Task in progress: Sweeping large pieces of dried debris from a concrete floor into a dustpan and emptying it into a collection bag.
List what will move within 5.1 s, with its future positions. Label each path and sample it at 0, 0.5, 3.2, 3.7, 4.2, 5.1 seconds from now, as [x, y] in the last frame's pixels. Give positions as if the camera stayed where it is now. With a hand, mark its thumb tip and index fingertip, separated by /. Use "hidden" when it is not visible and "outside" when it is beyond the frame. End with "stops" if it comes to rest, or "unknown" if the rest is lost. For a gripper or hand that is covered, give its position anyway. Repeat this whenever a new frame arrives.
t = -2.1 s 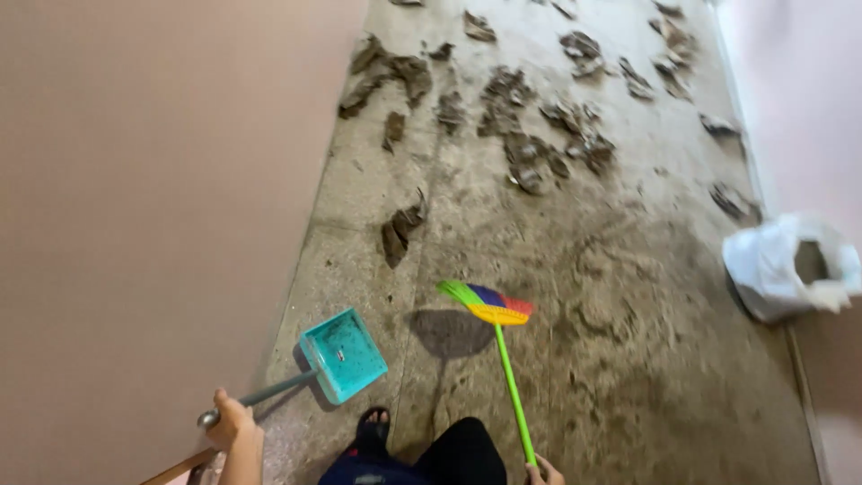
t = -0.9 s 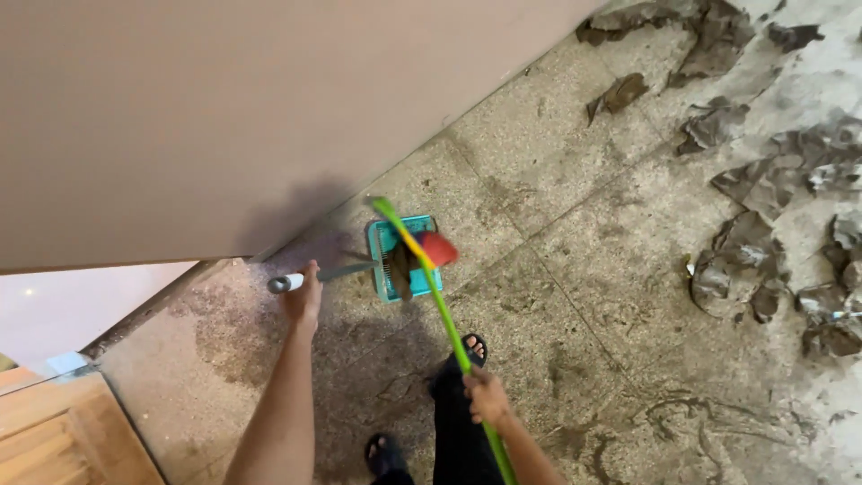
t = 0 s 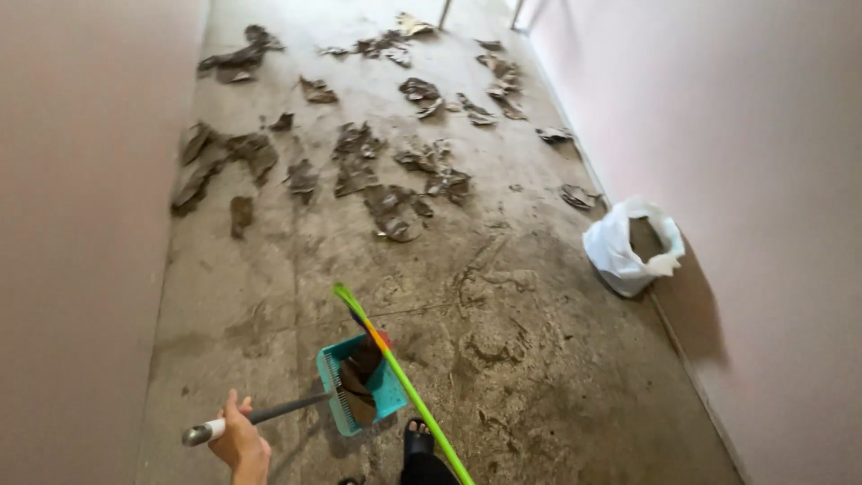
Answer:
teal long-handled dustpan: [362, 384] [533, 301] [798, 78] [785, 62] [762, 62] [743, 69]
multicolored broom with green handle: [410, 328] [546, 295] hidden hidden hidden [707, 179]
long dark brown dried debris piece: [358, 379] [494, 303] hidden hidden hidden hidden
left hand: [230, 393]/[239, 407] [448, 232]/[432, 243] [798, 43]/[776, 56] [783, 28]/[763, 43] [757, 25]/[741, 40] [729, 30]/[718, 39]

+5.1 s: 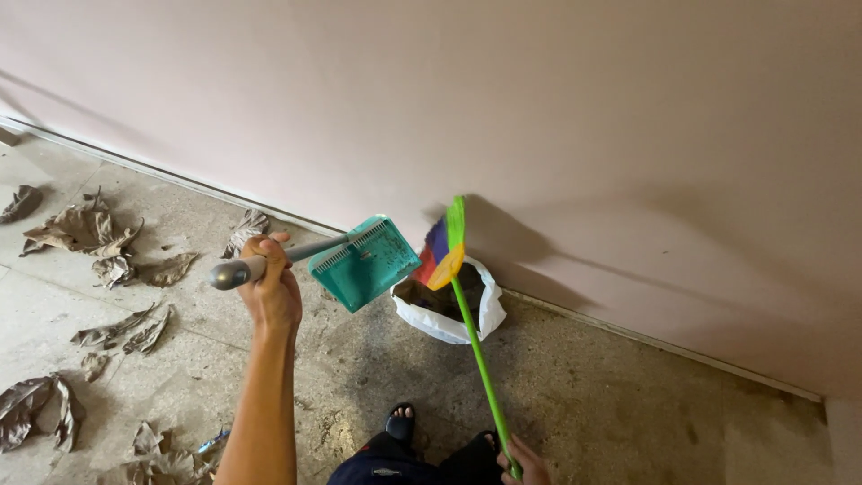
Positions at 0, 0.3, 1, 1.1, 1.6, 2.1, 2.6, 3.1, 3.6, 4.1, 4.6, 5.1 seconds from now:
teal long-handled dustpan: [364, 263] [366, 262] [357, 270] [358, 269] [350, 273] [356, 280] [353, 283] [342, 287] [377, 296] [509, 412] outside outside
multicolored broom with green handle: [453, 276] [445, 280] [449, 268] [464, 265] [438, 272] [469, 277] [441, 285] [457, 293] [469, 279] [608, 380] outside outside
left hand: [271, 240]/[275, 256] [269, 239]/[274, 255] [242, 252]/[249, 272] [227, 257]/[231, 277] [223, 255]/[226, 278] [225, 262]/[225, 282] [222, 266]/[222, 287] [221, 270]/[221, 293] [264, 263]/[267, 286] [457, 308]/[456, 317] outside outside
right hand: [511, 442]/[501, 437] [495, 420]/[489, 411] [507, 432]/[502, 422] [520, 445]/[521, 430] [503, 433]/[489, 430] [514, 427]/[505, 424] [490, 417]/[483, 409] [493, 406]/[492, 399] [530, 446]/[517, 436] outside outside outside

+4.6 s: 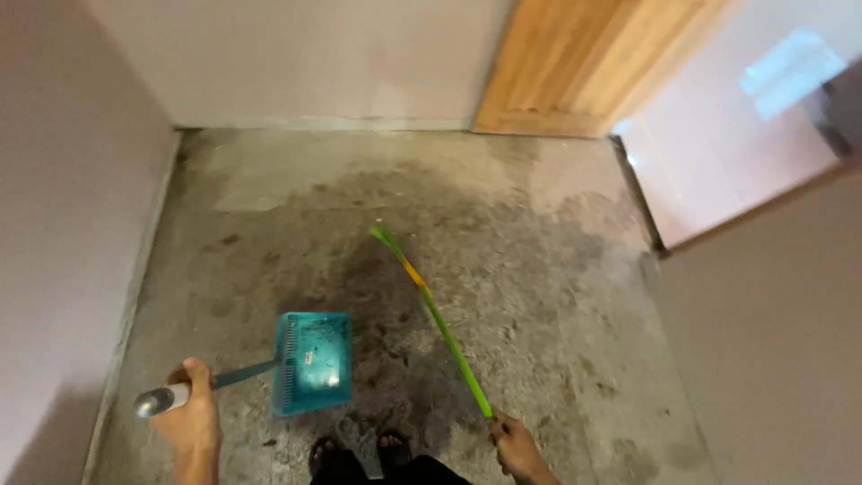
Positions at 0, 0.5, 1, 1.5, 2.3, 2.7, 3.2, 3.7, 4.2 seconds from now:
teal long-handled dustpan: [312, 361] [510, 273] [610, 286] [686, 304] [706, 288] [702, 278] [694, 267] [675, 258] [651, 247]
multicolored broom with green handle: [420, 287] [571, 377] [622, 405] outside [705, 410] [672, 360] [723, 376] [671, 290] [661, 326]
left hand: [193, 357]/[210, 378] [462, 231]/[459, 241] [598, 217]/[593, 232] [661, 223]/[654, 231] [692, 222]/[676, 231] [694, 221]/[677, 229] [677, 212]/[662, 222] [656, 207]/[642, 216] [629, 195]/[615, 204]
right hand: [493, 420]/[493, 409] outside outside outside [644, 447]/[645, 452] [630, 370]/[621, 374] [668, 403]/[668, 410] [644, 340]/[639, 344] [626, 349]/[617, 351]

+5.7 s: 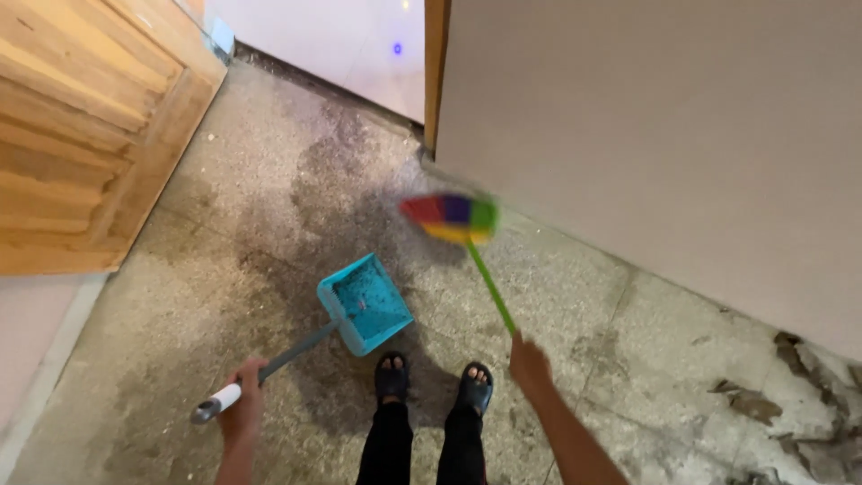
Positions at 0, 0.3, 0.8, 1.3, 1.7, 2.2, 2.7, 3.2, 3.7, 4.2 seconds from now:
teal long-handled dustpan: [365, 303] [370, 304] [371, 306] [370, 309] [368, 308] [356, 326] [341, 351] [346, 476] outside [401, 484]
multicolored broom with green handle: [466, 240] [497, 236] [537, 260] [516, 280] [468, 296] [495, 278] [395, 311] [546, 359] [416, 429] [573, 419]
left hand: [250, 361]/[267, 364] [258, 359]/[271, 361] [256, 359]/[270, 363] [258, 356]/[272, 360] [256, 360]/[270, 362] [251, 391]/[267, 390] [266, 419]/[284, 413] outside outside outside
right hand: [516, 356]/[519, 330] [539, 400]/[541, 370] [563, 405]/[570, 384] [538, 429]/[547, 405] [484, 422]/[487, 405] [539, 415]/[542, 392] [514, 414]/[506, 393] [576, 451]/[580, 451] outside outside

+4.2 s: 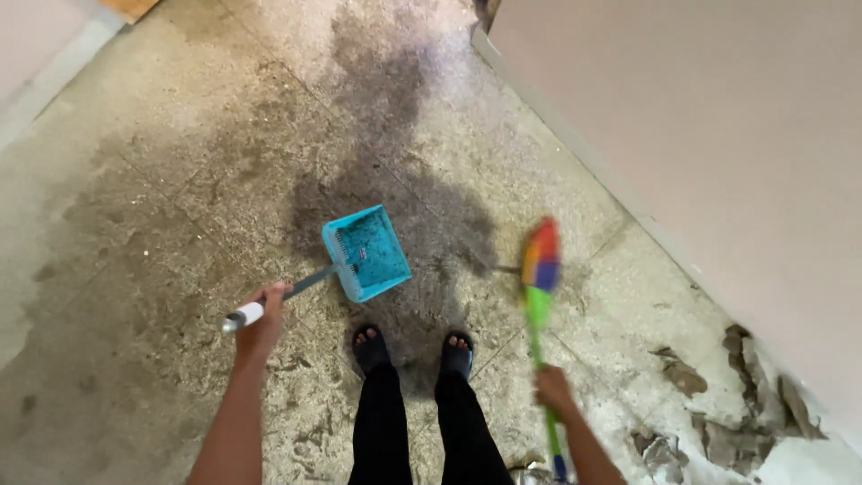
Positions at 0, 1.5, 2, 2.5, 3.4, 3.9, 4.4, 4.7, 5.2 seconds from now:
teal long-handled dustpan: [366, 252] [468, 323] [461, 330] [469, 338] [463, 341] [502, 352] [615, 304] [620, 295] [594, 282]
multicolored broom with green handle: [533, 290] [589, 347] [469, 346] [578, 418] [508, 356] [613, 355] [653, 411] [627, 340] [655, 355]
small oval brown dried debris piece: [681, 373] [681, 373] [681, 373] [681, 373] [681, 373] [681, 373] [681, 373] [703, 367] [731, 366]
left hand: [277, 285]/[290, 287] [394, 317]/[388, 331] [395, 320]/[396, 327] [400, 322]/[399, 327] [396, 321]/[396, 325] [439, 306]/[438, 313] [573, 271]/[570, 277] [565, 255]/[565, 265] [540, 248]/[547, 248]
right hand: [538, 371]/[533, 371] outside/[564, 479] [455, 469]/[459, 452] outside [469, 450]/[476, 437] outside/[572, 474] [593, 440]/[584, 441] [582, 421]/[576, 413] [574, 431]/[578, 423]

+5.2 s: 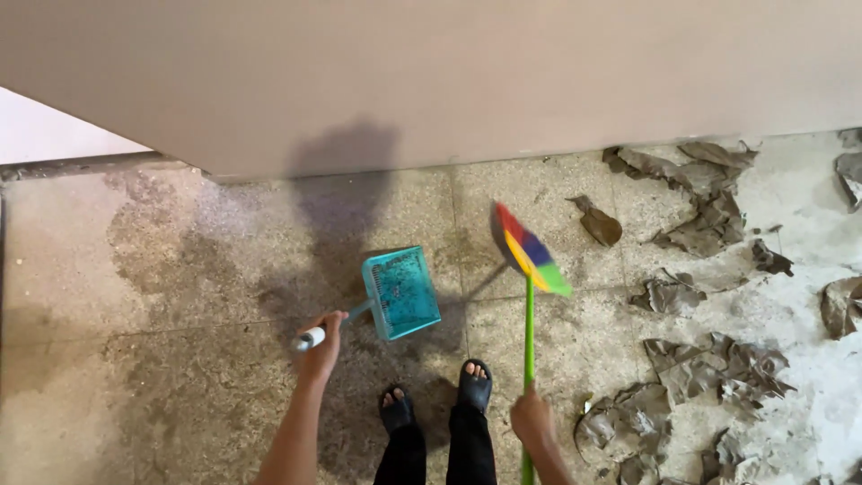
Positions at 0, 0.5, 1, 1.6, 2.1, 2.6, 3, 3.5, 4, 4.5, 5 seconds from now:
teal long-handled dustpan: [401, 291] [397, 274] [387, 257] [381, 260] [385, 261] [389, 258] [389, 261] [381, 265] [373, 272] stops
multicolored broom with green handle: [529, 273] [471, 237] [464, 259] [534, 201] [614, 201] [537, 206] [547, 187] [530, 185] [415, 231] [379, 199] [506, 191]
small oval brown dried debris piece: [599, 224] [599, 224] [599, 224] [599, 224] [599, 224] [585, 227] [567, 246] stops
left hand: [325, 319]/[340, 307] [313, 315]/[323, 312] [307, 329]/[319, 327] [309, 337]/[319, 334] [309, 333]/[322, 331] [306, 335]/[317, 334] [309, 335]/[322, 333] [315, 333]/[327, 329] [315, 336]/[327, 333] [307, 347]/[319, 340] [315, 333]/[327, 339]
right hand: [522, 399]/[528, 384] [527, 387]/[527, 389] [542, 352]/[537, 331] [575, 308]/[582, 309] [640, 305]/[643, 309] [590, 289]/[587, 285] [582, 281]/[586, 277] [585, 302]/[587, 288] [527, 349]/[519, 324] [462, 268]/[456, 260] [577, 329]/[576, 305]

